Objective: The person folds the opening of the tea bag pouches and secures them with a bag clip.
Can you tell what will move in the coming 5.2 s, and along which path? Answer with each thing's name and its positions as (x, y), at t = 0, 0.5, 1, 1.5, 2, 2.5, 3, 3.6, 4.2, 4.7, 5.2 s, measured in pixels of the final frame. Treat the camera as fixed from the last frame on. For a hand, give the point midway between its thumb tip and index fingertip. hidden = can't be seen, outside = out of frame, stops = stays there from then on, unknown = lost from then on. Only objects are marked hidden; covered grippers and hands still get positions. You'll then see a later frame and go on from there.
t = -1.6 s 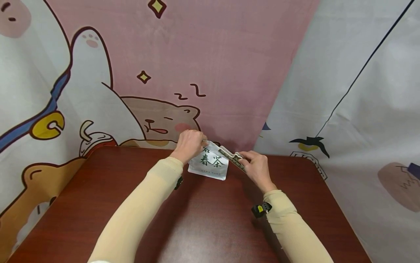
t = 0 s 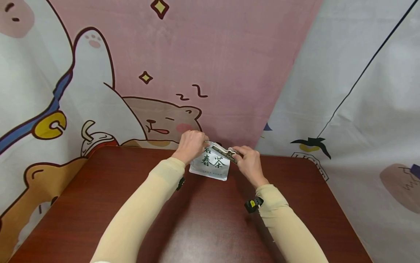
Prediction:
white and green bag clip: (225, 153) (224, 153) (225, 152) (224, 152) (221, 151) (221, 151) (221, 150) (219, 149) (218, 148) stops
left hand: (212, 145) (213, 145) (213, 142) (212, 141) (212, 141) (212, 140) (204, 137) stops
right hand: (237, 152) (236, 151) (237, 150) (237, 150) (234, 150) (233, 149) (234, 149) (232, 148) (230, 147) (228, 145) (228, 144)

